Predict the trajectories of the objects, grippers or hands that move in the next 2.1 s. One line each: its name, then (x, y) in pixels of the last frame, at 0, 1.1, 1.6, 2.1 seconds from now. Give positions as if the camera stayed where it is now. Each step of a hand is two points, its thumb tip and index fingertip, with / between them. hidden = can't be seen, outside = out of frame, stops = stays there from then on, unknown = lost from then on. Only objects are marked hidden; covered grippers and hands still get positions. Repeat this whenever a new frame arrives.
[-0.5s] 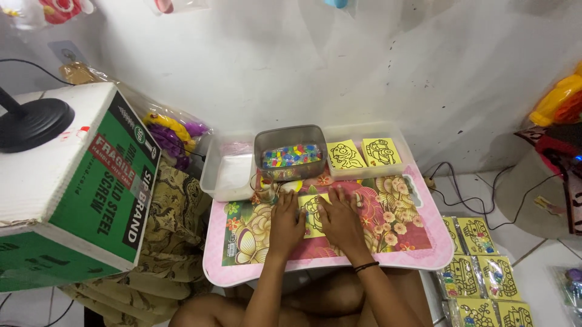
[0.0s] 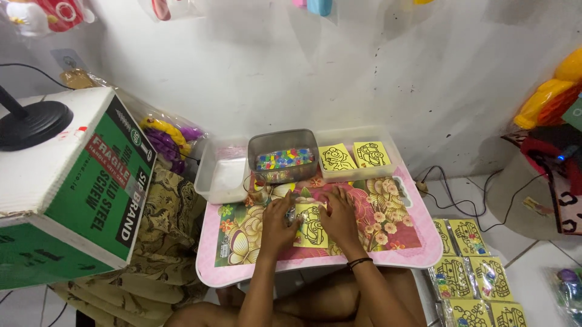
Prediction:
left hand: (301, 221)/(291, 192) (300, 214)/(300, 206) (297, 212)/(298, 206) (296, 213)/(296, 198)

